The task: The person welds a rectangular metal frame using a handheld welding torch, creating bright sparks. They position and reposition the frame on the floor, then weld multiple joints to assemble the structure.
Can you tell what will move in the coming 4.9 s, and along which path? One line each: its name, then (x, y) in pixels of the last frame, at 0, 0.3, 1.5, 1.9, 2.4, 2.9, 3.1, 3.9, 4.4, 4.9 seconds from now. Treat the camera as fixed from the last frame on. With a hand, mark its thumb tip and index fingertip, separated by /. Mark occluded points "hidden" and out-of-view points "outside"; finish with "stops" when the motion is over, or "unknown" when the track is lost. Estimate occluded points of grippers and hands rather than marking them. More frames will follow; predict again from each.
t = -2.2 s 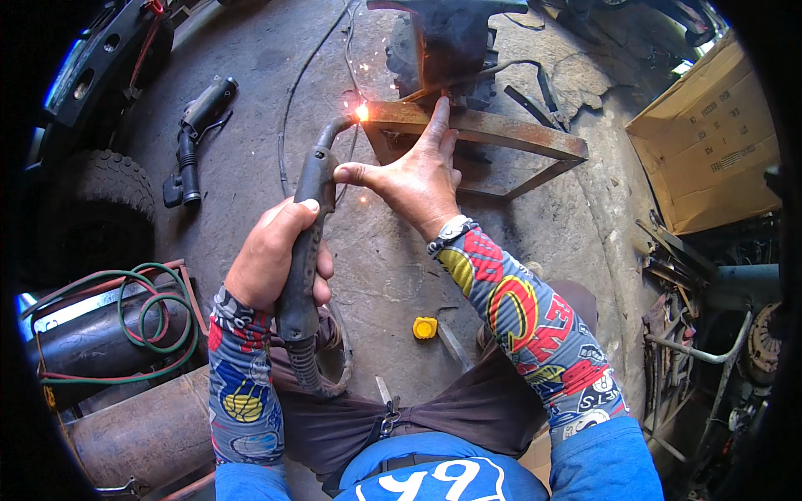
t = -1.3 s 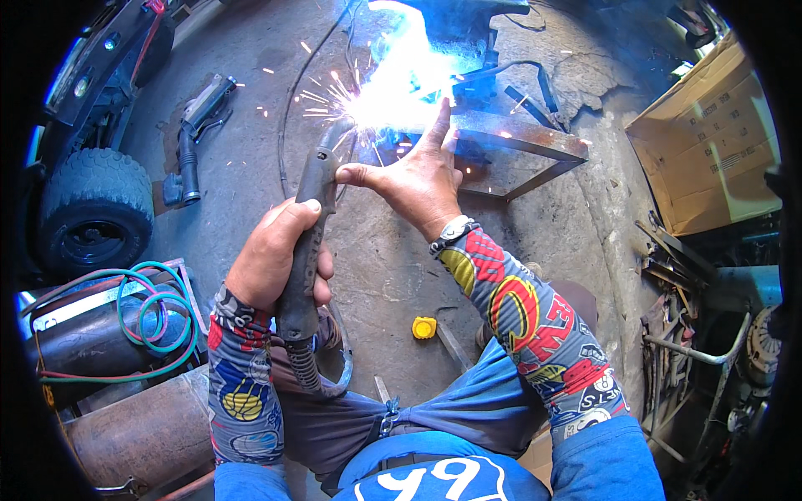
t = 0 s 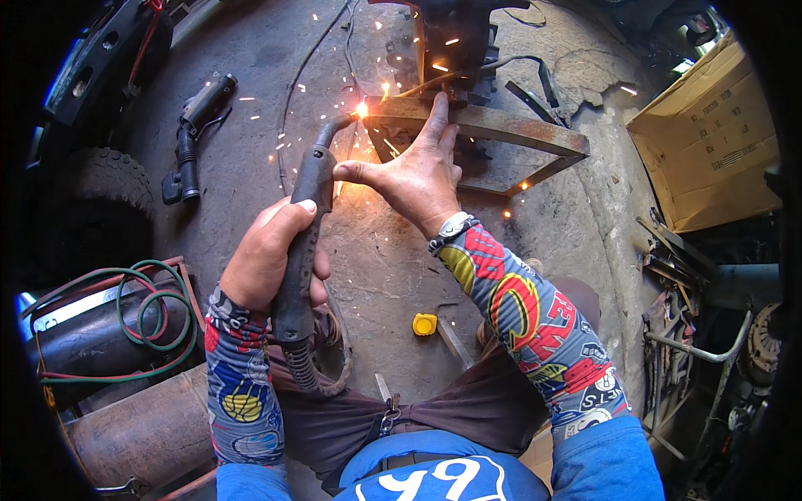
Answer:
black welding torch: (303, 235) (295, 222) (579, 189) (492, 211) (379, 205) (211, 203) (186, 222) (202, 247) (261, 237) (302, 246)
rectangular metal frame: (476, 142) (478, 141) (494, 153) (477, 146) (441, 152) (444, 169) (439, 156) (506, 150) (496, 154) (496, 158)
welding ground clamp with cable: (543, 104) (543, 104) (543, 104) (543, 104) (534, 117) (548, 126) (556, 111) (489, 97) (484, 106) (464, 108)
left hand: (308, 201)/(319, 219) (292, 190)/(314, 201) (612, 177)/(564, 177) (539, 195)/(479, 169) (393, 192)/(386, 172) (186, 197)/(235, 154) (164, 214)/(202, 175) (179, 227)/(219, 200) (251, 207)/(274, 215) (303, 213)/(316, 227)
right hand: (339, 174)/(454, 98) (364, 152)/(458, 109) (467, 106)/(440, 124) (459, 123)/(448, 139) (510, 181)/(533, 187) (514, 190)/(524, 179) (524, 184)/(538, 176) (510, 158)/(519, 138) (494, 163)/(523, 148) (492, 165)/(526, 128)

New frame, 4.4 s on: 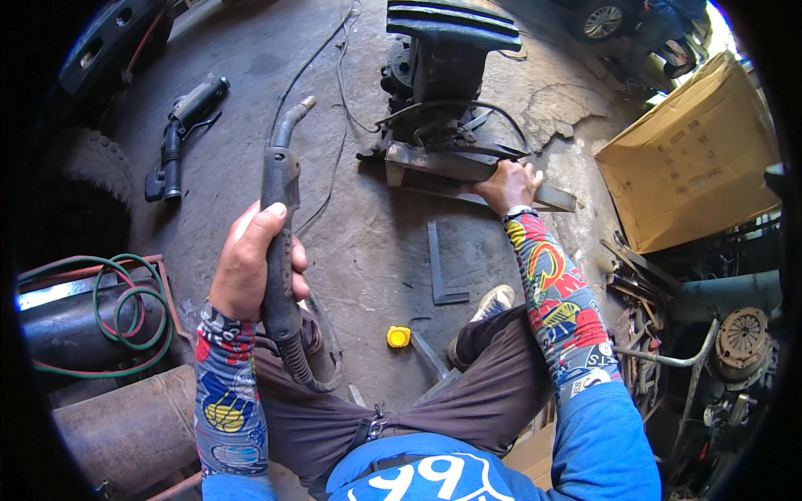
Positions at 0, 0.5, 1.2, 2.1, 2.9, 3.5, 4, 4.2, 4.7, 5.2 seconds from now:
black welding torch: (278, 232) (311, 244) (371, 257) (357, 227) (358, 227) (378, 246) (398, 240) (398, 248) (405, 252) (397, 250)
rectangular metal frame: (474, 179) (474, 183) (476, 174) (476, 169) (476, 171) (472, 181) (473, 183) (472, 189) (472, 189) (462, 206)
welding ground clamp with cable: (474, 138) (462, 138) (489, 129) (489, 129) (489, 129) (489, 129) (489, 129) (489, 129) (470, 139) (470, 152)
left hand: (276, 202)/(289, 214) (317, 214)/(323, 229) (384, 237)/(380, 255) (366, 197)/(367, 213) (365, 197)/(367, 213) (384, 217)/(383, 238) (402, 209)/(399, 229) (401, 218)/(401, 238) (407, 222)/(408, 241) (396, 218)/(399, 237)
right hand: (472, 187)/(499, 174) (470, 188)/(503, 157) (468, 175)/(491, 143) (476, 168)/(492, 152) (475, 170)/(491, 153) (473, 190)/(484, 169) (474, 173)/(482, 160) (485, 126)/(493, 140) (460, 124)/(452, 125) (484, 124)/(494, 143)

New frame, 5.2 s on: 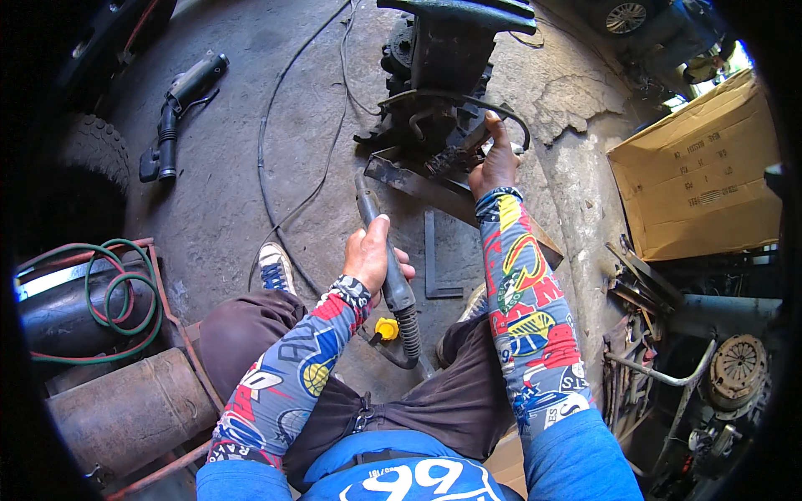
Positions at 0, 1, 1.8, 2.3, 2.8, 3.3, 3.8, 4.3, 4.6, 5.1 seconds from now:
black welding torch: (383, 247) (389, 238) (392, 243) (393, 239) (355, 253) (320, 260) (328, 258) (329, 262) (326, 264) (319, 266)
rectangular metal frame: (457, 203) (466, 189) (462, 190) (462, 190) (471, 191) (458, 179) stops
welding ground clamp with cable: (464, 150) (470, 128) (456, 141) (453, 134) stops
left hand: (383, 214)/(388, 232) (392, 210)/(398, 228) (395, 214)/(399, 234) (394, 208)/(400, 226) (358, 222)/(360, 232) (321, 230)/(331, 244) (336, 232)/(340, 240) (336, 233)/(341, 246) (331, 237)/(337, 247) (325, 238)/(329, 247)
right hand: (489, 113)/(500, 134) (513, 101)/(516, 107) (495, 120)/(498, 114) (477, 184)/(498, 157) (504, 194)/(497, 185) (491, 186)/(485, 175) (483, 195)/(481, 185) stops

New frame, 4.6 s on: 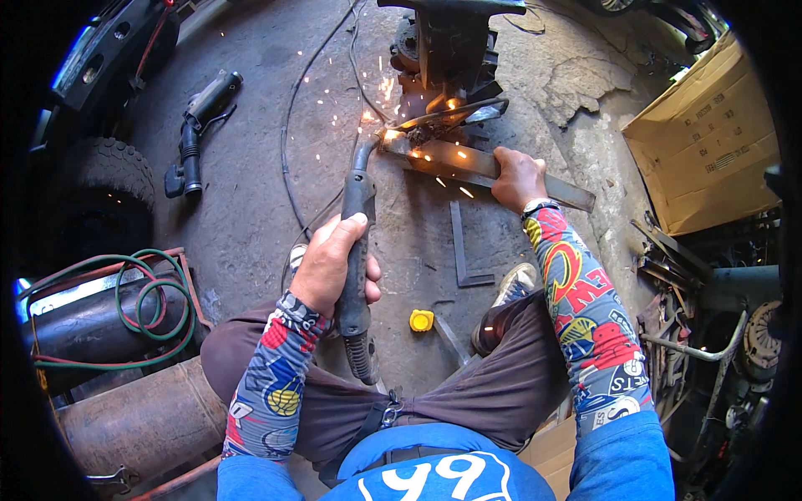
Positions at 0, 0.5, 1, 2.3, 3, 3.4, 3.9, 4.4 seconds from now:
black welding torch: (356, 244) (349, 247) (351, 243) (351, 242) (347, 245) (340, 249) (348, 243) (352, 241)
right hand: (501, 174)/(498, 167) (503, 175)/(498, 166) (504, 177)/(497, 162) (502, 172)/(494, 157) (482, 177)/(497, 166) (486, 176)/(499, 163) (495, 171)/(499, 164) (500, 174)/(499, 162)

